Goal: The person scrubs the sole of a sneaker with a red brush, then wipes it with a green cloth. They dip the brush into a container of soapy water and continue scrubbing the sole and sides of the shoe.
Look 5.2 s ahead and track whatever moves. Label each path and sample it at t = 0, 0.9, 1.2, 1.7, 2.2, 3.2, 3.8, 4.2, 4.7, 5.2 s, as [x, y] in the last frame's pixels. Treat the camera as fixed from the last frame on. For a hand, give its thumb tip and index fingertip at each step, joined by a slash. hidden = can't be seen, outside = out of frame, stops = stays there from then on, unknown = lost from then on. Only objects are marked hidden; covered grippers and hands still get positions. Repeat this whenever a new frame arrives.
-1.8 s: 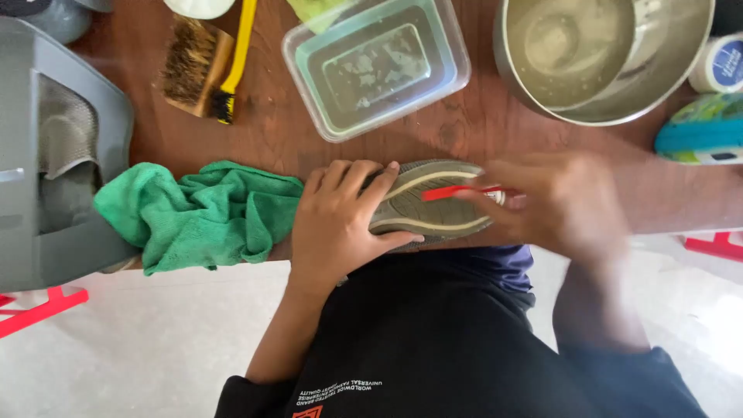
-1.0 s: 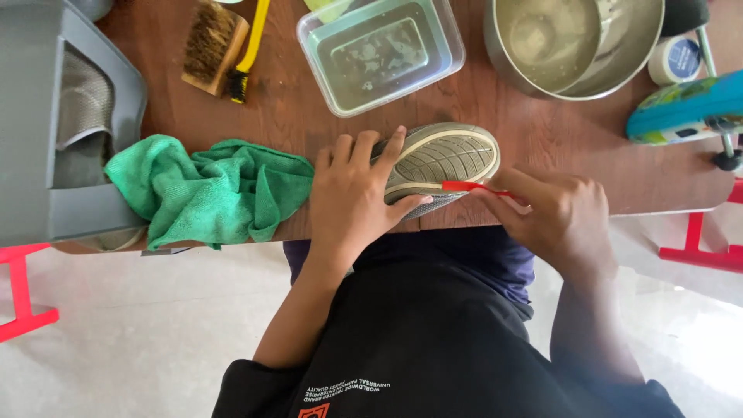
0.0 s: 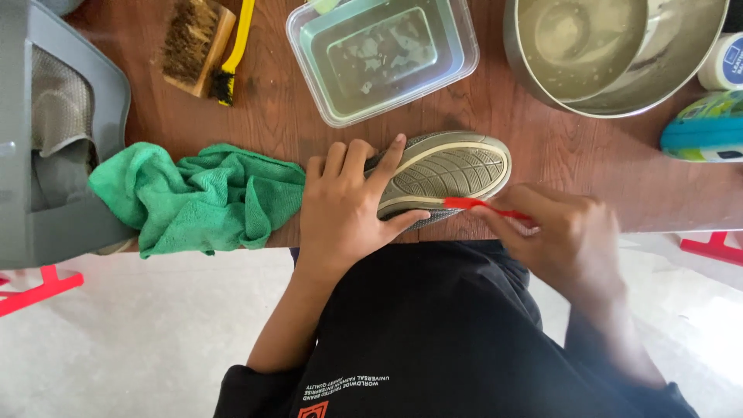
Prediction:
grey mesh sneaker: [413, 181] [414, 180] [418, 180] [427, 181] [427, 180] [427, 174] [428, 177] [425, 178] [420, 182] [419, 181]
red brush: [517, 215] [513, 212] [553, 187] [568, 177] [555, 185] [557, 172] [566, 163] [550, 176] [561, 163] [570, 158]
left hand: [430, 212]/[400, 138] [436, 224]/[399, 136] [438, 217]/[401, 142] [460, 213]/[420, 139] [454, 208]/[421, 137] [452, 204]/[421, 137] [450, 202]/[422, 138] [449, 204]/[423, 139] [443, 215]/[417, 142] [441, 216]/[417, 140]
right hand: [476, 208]/[498, 210] [458, 207]/[492, 220] [496, 195]/[513, 199] [540, 163]/[535, 182] [522, 174]/[519, 199] [539, 162]/[539, 182] [543, 154]/[545, 171] [527, 163]/[543, 194] [526, 153]/[540, 172] [534, 151]/[549, 163]

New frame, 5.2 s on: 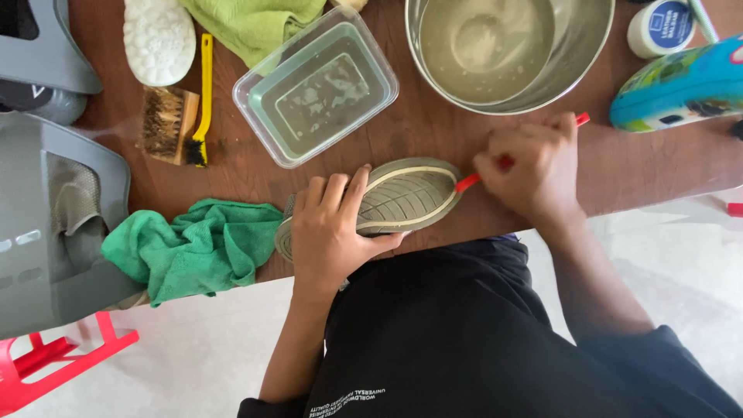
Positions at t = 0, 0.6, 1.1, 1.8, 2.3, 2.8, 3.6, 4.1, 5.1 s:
grey mesh sneaker: [375, 203] [374, 203] [373, 204] [394, 210] [394, 206] [393, 205] [382, 211] [375, 213] [380, 216]
red brush: [517, 156] [508, 160] [479, 186] [513, 165] [497, 170] [493, 167] [497, 165] [473, 178] [478, 179]
left hand: [405, 232]/[364, 168] [407, 230]/[366, 169] [406, 233]/[364, 169] [433, 218]/[397, 177] [433, 214]/[394, 177] [432, 212]/[393, 175] [434, 214]/[397, 175] [428, 215]/[397, 174] [430, 219]/[401, 176]
right hand: [483, 155]/[498, 164] [481, 162]/[498, 174] [451, 185]/[465, 201] [496, 151]/[505, 180] [477, 154]/[488, 180] [473, 157]/[485, 178] [480, 152]/[489, 176] [446, 165]/[448, 187] [459, 162]/[461, 188]

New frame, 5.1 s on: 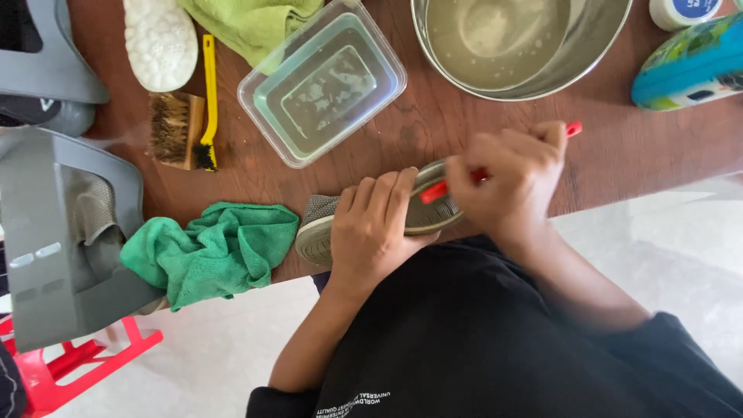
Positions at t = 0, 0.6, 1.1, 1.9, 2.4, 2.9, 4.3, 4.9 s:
grey mesh sneaker: [392, 211] [403, 200] [406, 199] [397, 203] [394, 209] [384, 210] [374, 211] [370, 210]
red brush: [493, 168] [528, 162] [537, 168] [521, 170] [530, 147] [505, 167] [508, 184] [500, 189]
left hand: [444, 212]/[412, 169] [438, 219]/[407, 153] [441, 221]/[409, 152] [438, 226]/[416, 154] [466, 231]/[428, 152] [460, 239]/[440, 166] [446, 242]/[430, 176] [442, 240]/[434, 176]
right hand: [472, 151]/[476, 180] [500, 156]/[514, 171] [508, 160]/[522, 179] [487, 167]/[505, 182] [501, 140]/[522, 153] [465, 180]/[500, 197] [467, 183]/[502, 209] [456, 193]/[483, 209]

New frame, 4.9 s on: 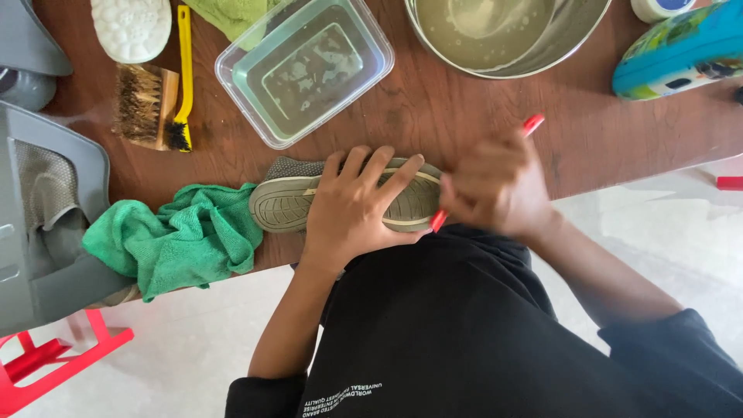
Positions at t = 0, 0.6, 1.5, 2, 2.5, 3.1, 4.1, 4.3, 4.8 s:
grey mesh sneaker: [354, 195] [355, 196] [356, 195] [356, 194] [357, 195] [358, 193] [369, 168] [314, 178] [387, 177]
red brush: [485, 174] [485, 173] [476, 162] [478, 142] [492, 143] [509, 151] [511, 191] [519, 191] [465, 167]
left hand: [427, 227]/[420, 160] [429, 226]/[418, 159] [426, 226]/[405, 155] [427, 224]/[405, 153] [425, 228]/[406, 153] [427, 224]/[407, 149] [400, 190]/[343, 174] [316, 194]/[274, 190] [350, 181]/[330, 156]
right hand: [441, 178]/[468, 195] [444, 179]/[473, 197] [432, 165]/[462, 186] [435, 143]/[464, 163] [453, 147]/[480, 168] [469, 151]/[494, 172] [527, 171]/[523, 194] [512, 217]/[515, 191] [428, 179]/[469, 177]

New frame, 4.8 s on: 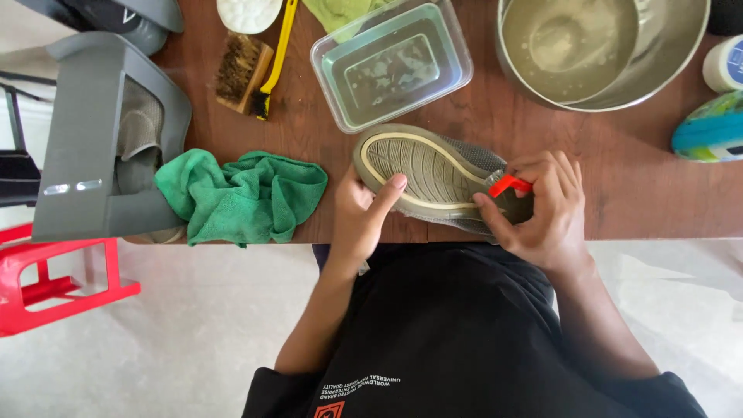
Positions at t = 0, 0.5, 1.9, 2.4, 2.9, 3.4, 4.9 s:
grey mesh sneaker: [441, 180] [431, 180] [438, 170] [450, 176] [455, 182] [445, 161] [444, 167]
red brush: [519, 185] [493, 174] [459, 192] [500, 155] [481, 172] [499, 177] [573, 186]
emerald green cloth: [239, 196] [239, 196] [377, 226] [369, 183] [395, 166] [439, 197] [452, 230]
left hand: [407, 175]/[390, 151] [321, 181]/[304, 199] [367, 259]/[324, 227] [336, 195]/[331, 163] [410, 188]/[401, 161] [440, 237]/[443, 205] [420, 272]/[427, 230]
right hand: [480, 189]/[521, 195] [466, 178]/[501, 188] [431, 216]/[425, 212] [496, 149]/[486, 145] [474, 165]/[468, 161] [488, 163]/[487, 164] [547, 173]/[534, 167]

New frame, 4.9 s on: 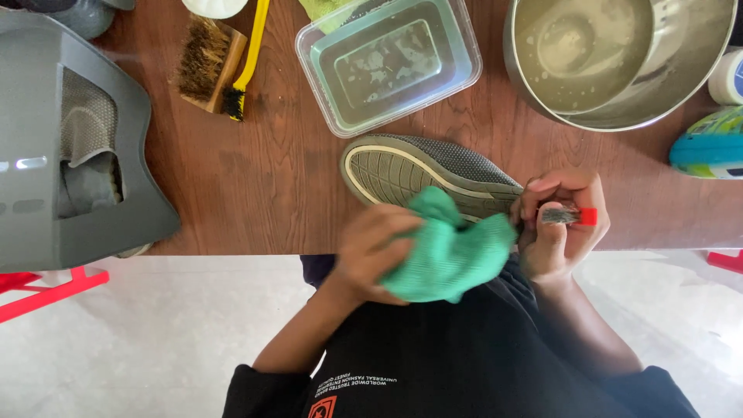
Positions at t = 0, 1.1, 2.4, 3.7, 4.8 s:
grey mesh sneaker: [439, 181] [447, 193] [436, 190] [434, 189] [434, 207]
red brush: [577, 216] [512, 164] [519, 168] [473, 160] [490, 199]
emerald green cloth: [447, 252] [413, 214] [390, 286] [273, 184] [273, 184]
left hand: [415, 304]/[420, 250] [416, 211]/[420, 192] [392, 184]/[396, 192] [398, 225]/[344, 148] [390, 266]/[357, 172]
right hand: [552, 203]/[535, 188] [531, 178]/[509, 178] [540, 175]/[507, 182] [481, 178]/[481, 145] [495, 196]/[487, 193]

